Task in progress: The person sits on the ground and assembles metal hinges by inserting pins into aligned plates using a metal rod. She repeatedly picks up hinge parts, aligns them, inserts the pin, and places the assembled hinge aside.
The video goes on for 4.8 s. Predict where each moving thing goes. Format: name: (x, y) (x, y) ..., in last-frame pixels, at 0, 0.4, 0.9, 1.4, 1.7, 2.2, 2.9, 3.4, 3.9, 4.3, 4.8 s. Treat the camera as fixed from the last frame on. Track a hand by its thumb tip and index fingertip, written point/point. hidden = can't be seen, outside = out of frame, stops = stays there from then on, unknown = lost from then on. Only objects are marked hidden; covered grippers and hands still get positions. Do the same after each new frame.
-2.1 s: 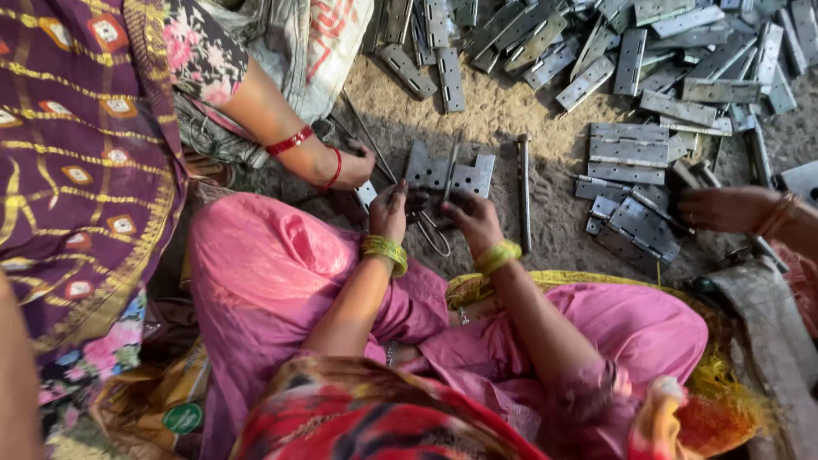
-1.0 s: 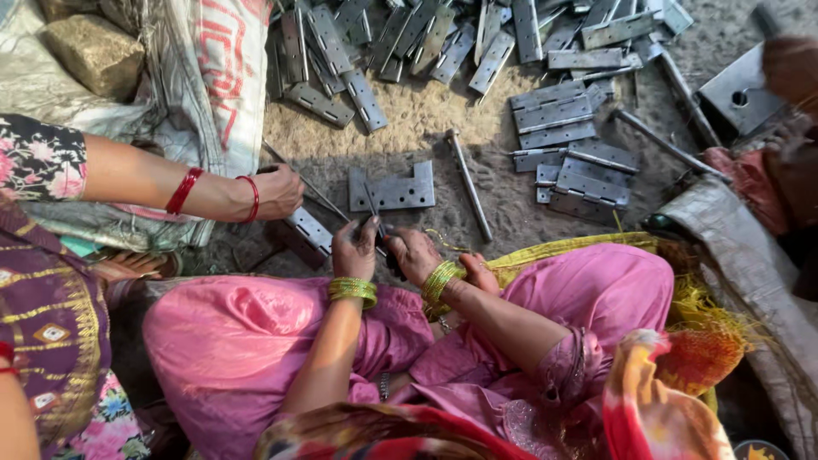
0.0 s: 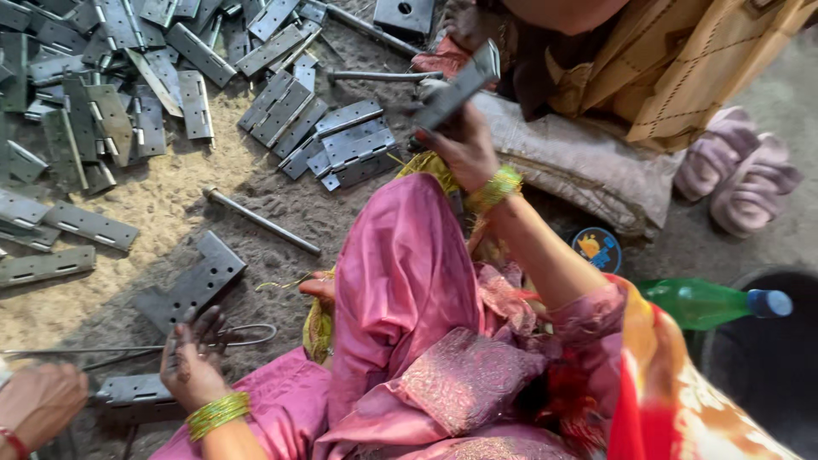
long wire tongs: (141, 349) (141, 349) (141, 349) (143, 361) (144, 368) (155, 351) (171, 326) (162, 330) (166, 228) (128, 107) (56, 71)
thick metal rod: (262, 221) (262, 221) (260, 238) (255, 246) stops
steel hinge: (458, 87) (483, 236) (482, 239) (481, 241) (481, 242) hidden hidden hidden hidden hidden hidden
left hand: (179, 324)/(193, 312) (183, 332)/(191, 318) (224, 346)/(228, 338) (194, 333)/(188, 336) (255, 240)/(246, 243) (254, 238)/(245, 243) (205, 350)/(208, 347) (218, 343)/(220, 340) (217, 343)/(221, 338) (227, 336)/(216, 335) (233, 330)/(234, 329)
right hand: (424, 134)/(432, 102) (496, 246)/(489, 224) (274, 258)/(282, 249) (262, 345)/(221, 324) (218, 353)/(221, 347) (263, 339)/(243, 319) (248, 307)/(248, 309) (205, 330)/(188, 317) (150, 229)/(145, 234) (200, 161)/(176, 128) (112, 124)/(74, 84)

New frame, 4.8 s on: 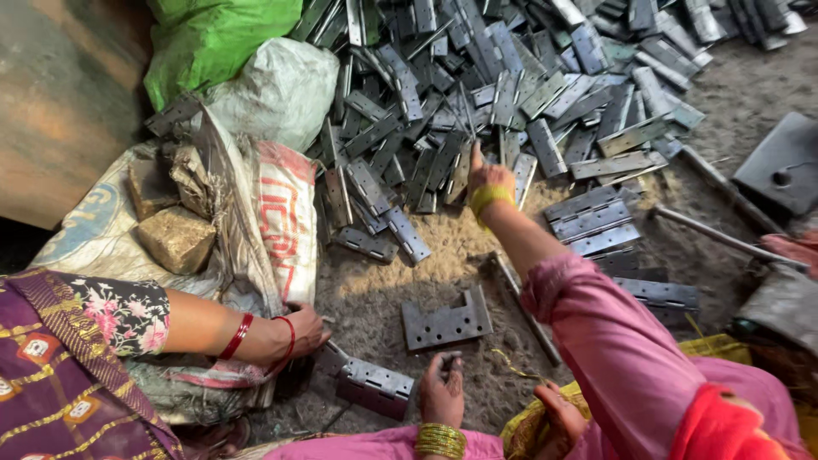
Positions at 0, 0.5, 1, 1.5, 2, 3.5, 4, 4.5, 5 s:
long wire tongs: (470, 128) (513, 270) (566, 126) (555, 151) (500, 290) (513, 305) (565, 301) (564, 362) (564, 362)
steel hinge: hidden hidden hidden hidden (430, 456) (430, 456) (430, 456) outside outside
left hand: (458, 363)/(455, 362) (461, 360)/(458, 355) (470, 370)/(467, 366) (476, 372)/(470, 369) (467, 363)/(455, 350) (471, 371)/(457, 359) (435, 384)/(430, 379) (400, 375)/(390, 365) (399, 370)/(377, 356)
right hand: (481, 173)/(479, 140) (536, 306)/(527, 266) (561, 140)/(571, 115) (550, 191)/(562, 156) (536, 327)/(524, 276) (525, 312)/(522, 261) (582, 309)/(576, 258) (430, 334)/(406, 318) (458, 342)/(457, 338)

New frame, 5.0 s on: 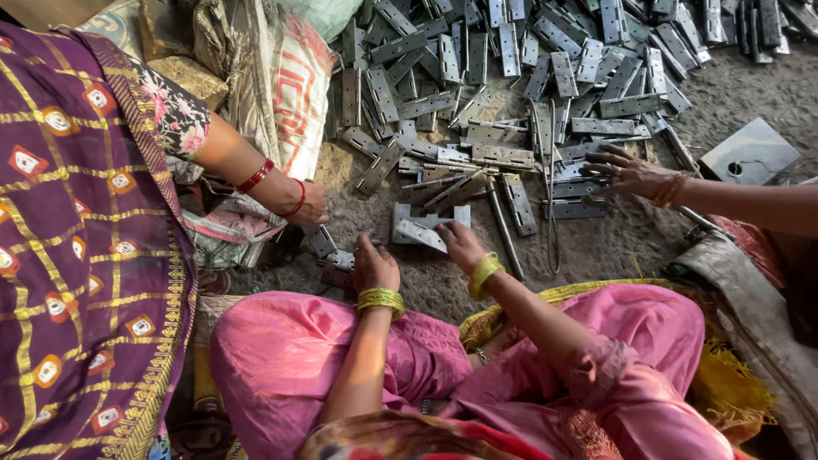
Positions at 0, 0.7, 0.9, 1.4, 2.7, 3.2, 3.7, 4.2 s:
steel hinge: (422, 234) (432, 256) (418, 252) (414, 246) (397, 300) (380, 297) (408, 254) (376, 267)
left hand: (382, 247)/(364, 232) (410, 250)/(408, 257) (415, 247)/(419, 255) (419, 248)/(418, 250) (418, 257)/(415, 251) (402, 253)/(400, 260) (405, 265)/(403, 260) (419, 257)/(399, 248)
right hand: (438, 232)/(437, 232) (429, 265)/(428, 265) (427, 262)/(422, 265) (431, 262)/(423, 266) (448, 248)/(440, 251) (424, 264)/(430, 241) (428, 278)/(423, 258) (430, 270)/(429, 259)

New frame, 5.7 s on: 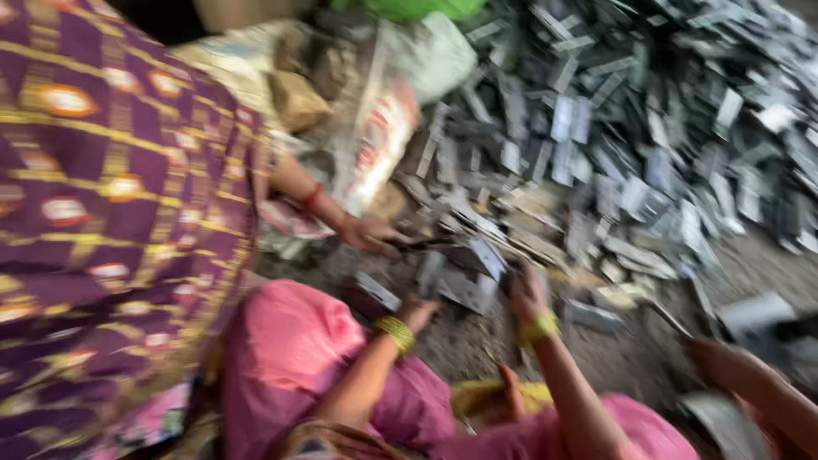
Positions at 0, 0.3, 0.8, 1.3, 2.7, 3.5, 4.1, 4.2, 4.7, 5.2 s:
steel hinge: (428, 275) (460, 277) (465, 279) (467, 287) (456, 296) (461, 290) (458, 295) (458, 297) (452, 295) (446, 305)
steel hinge: (492, 258) (516, 299) (494, 315) (496, 323) (494, 309) (477, 314) (477, 309) (475, 309) (472, 310) (484, 309)
left hand: (450, 302)/(440, 308) (481, 313)/(468, 313) (484, 311)/(474, 305) (484, 315)/(469, 302) (464, 307)/(448, 314) (476, 306)/(453, 305) (470, 316)/(466, 311) (474, 321)/(468, 313) (470, 317)/(467, 309) (458, 296)/(445, 311)
right hand: (520, 287)/(524, 276) (507, 316)/(505, 316) (493, 322)/(490, 316) (490, 324)/(484, 308) (491, 328)/(482, 325) (478, 325)/(473, 330) (465, 337)/(482, 323) (467, 343)/(483, 332) (477, 334)/(483, 331) (501, 318)/(494, 320)

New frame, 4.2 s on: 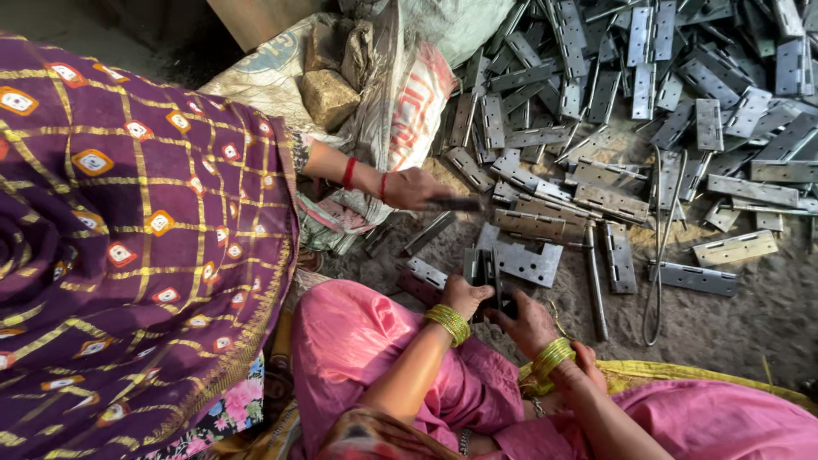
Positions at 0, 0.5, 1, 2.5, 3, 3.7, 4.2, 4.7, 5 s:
steel hinge: (474, 268) (466, 268) (466, 276) (472, 259) (469, 259) (466, 254) (478, 260) (469, 257) (465, 265)
steel hinge: (493, 279) (489, 281) (504, 277) (513, 227) hidden hidden hidden hidden hidden
steel hinge: hidden hidden hidden hidden (553, 186) (532, 257) (504, 289) (509, 276) (504, 271)
left hand: (494, 291)/(488, 283) (488, 288)/(485, 280) (475, 266)/(467, 282) (491, 273)/(486, 272) (482, 268)/(485, 267) (481, 267)/(478, 258) (502, 273)/(492, 262) (488, 271)/(485, 270) (472, 253)/(476, 257)
right hand: (488, 317)/(505, 303) (497, 307)/(504, 302) (521, 286)/(515, 287) (539, 228)/(537, 225) (577, 190)/(578, 181) (519, 276)/(520, 266) (497, 294)/(511, 282) (529, 281)/(523, 277) (526, 275)/(521, 266)

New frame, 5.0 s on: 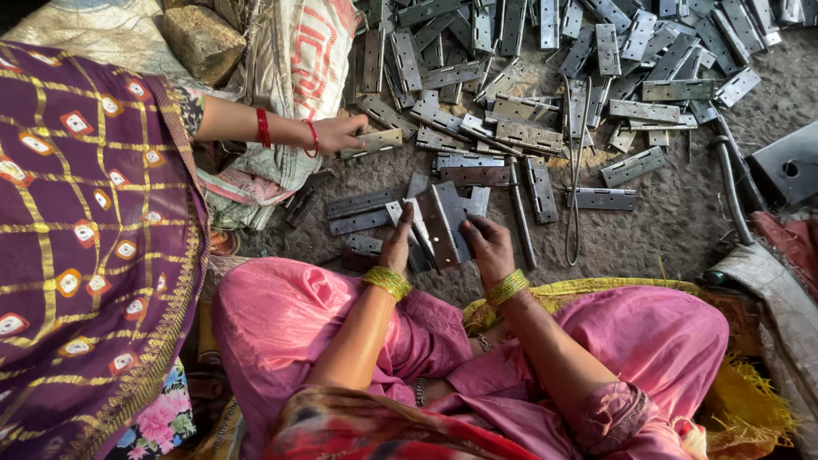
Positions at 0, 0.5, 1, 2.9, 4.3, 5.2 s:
thick metal rod: (521, 215) (521, 201) (522, 191) (453, 202) (515, 225) (515, 225)
steel hinge: (404, 225) (423, 207) (454, 189) (443, 194) (614, 182) hidden
steel hinge: (442, 225) (444, 220) (463, 189) (450, 197) (622, 192) hidden
steel hinge: hidden hidden hidden hidden (468, 136) (479, 184)
left hand: (409, 211)/(414, 216) (450, 218)/(442, 209) (472, 201)/(456, 176) (457, 208)/(452, 192) (472, 164)/(452, 136) (465, 194)/(457, 190)
right hand: (464, 225)/(458, 217) (516, 234)/(540, 222) (518, 220)/(532, 227) (484, 236)/(498, 234) (608, 187)/(594, 187) (473, 226)/(488, 199)

